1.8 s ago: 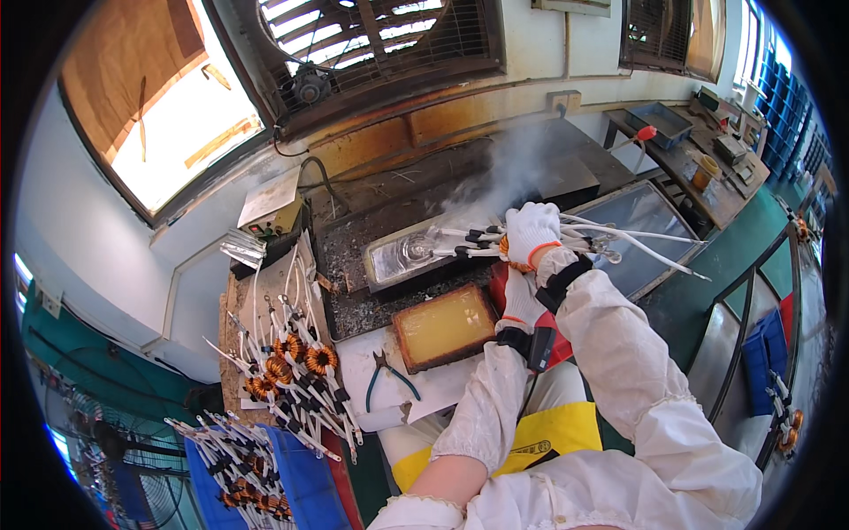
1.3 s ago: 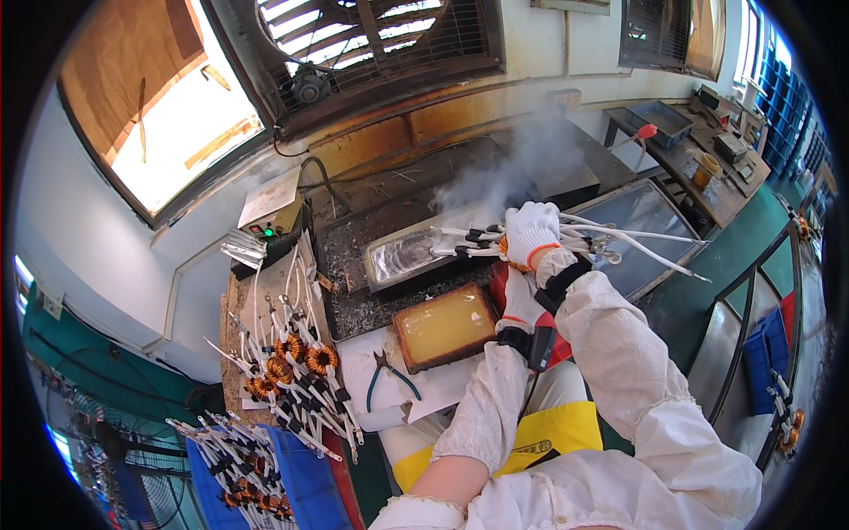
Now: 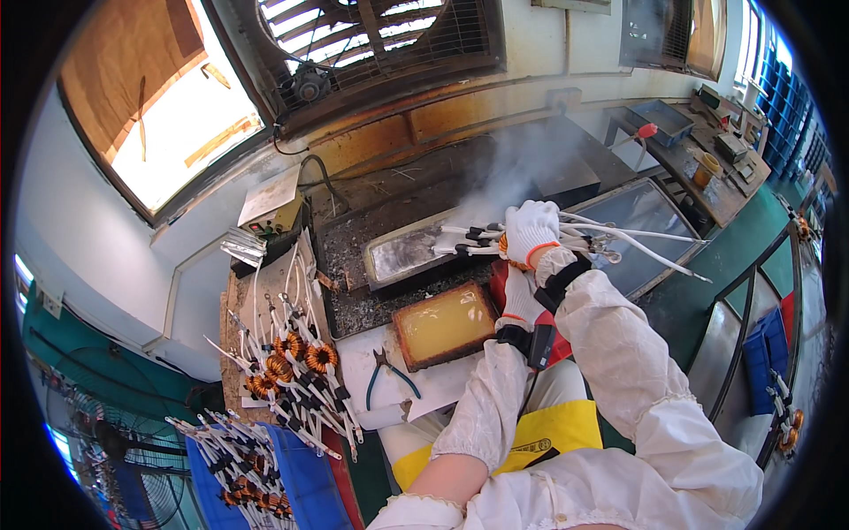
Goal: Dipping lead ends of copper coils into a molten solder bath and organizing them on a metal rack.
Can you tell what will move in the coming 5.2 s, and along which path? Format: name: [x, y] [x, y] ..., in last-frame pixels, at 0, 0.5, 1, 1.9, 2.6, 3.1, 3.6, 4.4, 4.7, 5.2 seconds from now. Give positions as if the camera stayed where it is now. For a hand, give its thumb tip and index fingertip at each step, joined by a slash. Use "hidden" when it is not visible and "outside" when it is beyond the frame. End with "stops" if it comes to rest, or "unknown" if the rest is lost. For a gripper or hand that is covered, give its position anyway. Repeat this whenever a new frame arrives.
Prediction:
copper coil with white leads: [511, 233] [511, 233] [510, 234] [533, 239] [578, 261] [581, 260] [590, 277] [583, 279] stops
copper coil with white leads: [507, 246] [507, 246] [506, 248] [526, 255] [565, 280] [561, 277] [569, 291] stops
left hand: [507, 256]/[532, 246] [511, 256]/[531, 245] [512, 257]/[530, 248] [520, 257]/[544, 254] [545, 258]/[564, 256] [539, 256]/[556, 253] [534, 298]/[533, 277] [555, 283]/[566, 258] [542, 273]/[547, 248] [572, 284]/[578, 248]
right hand: [512, 241]/[519, 220] [509, 239]/[517, 220] [515, 248]/[525, 222] [530, 258]/[547, 229] [558, 297]/[590, 248] [565, 288]/[576, 253] [565, 298]/[579, 271] [557, 302]/[571, 274] stops

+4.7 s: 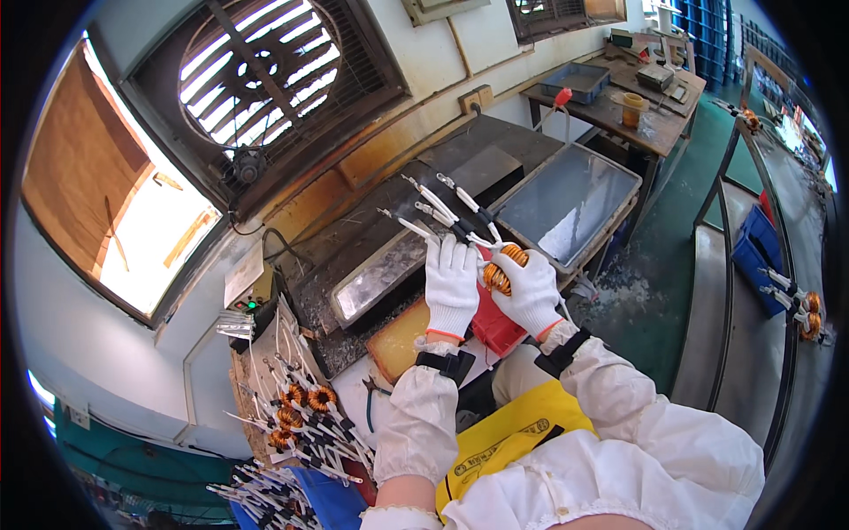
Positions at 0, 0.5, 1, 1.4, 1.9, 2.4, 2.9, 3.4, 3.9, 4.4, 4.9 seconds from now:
copper coil with white leads: [513, 257] [514, 257] [514, 256] [511, 259] [515, 270] [566, 239] [630, 255] [631, 257] [712, 269] [789, 336] hidden
copper coil with white leads: [497, 276] [501, 277] [502, 278] [499, 281] [496, 286] [493, 290] [495, 291] [489, 291] [476, 289] stops
left hand: [476, 268]/[472, 245] [505, 268]/[496, 235] [491, 271]/[454, 259] [504, 271]/[492, 262] [488, 271]/[486, 266] [489, 276]/[482, 268] [494, 279]/[484, 269] [485, 280]/[479, 269] [470, 279]/[471, 270] [463, 273]/[468, 266] [462, 271]/[468, 264]
right hand: [499, 290]/[500, 260] [497, 288]/[501, 259] [498, 287]/[499, 260] [500, 296]/[500, 263] [522, 289]/[501, 269] [567, 246]/[566, 226] [632, 260]/[629, 245] [633, 262]/[629, 248] [717, 268]/[715, 258] [789, 333]/[793, 325] unknown

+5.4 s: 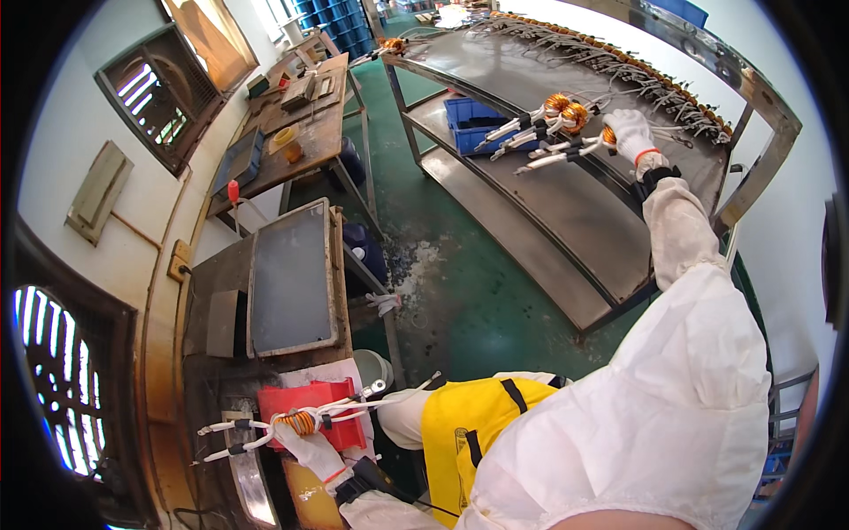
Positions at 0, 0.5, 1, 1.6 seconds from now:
copper coil with white leads: [612, 136] [615, 150] [591, 137] [577, 125]
right hand: [609, 134]/[608, 124] [621, 151]/[616, 134] [576, 141]/[594, 112] [579, 187]/[583, 153]

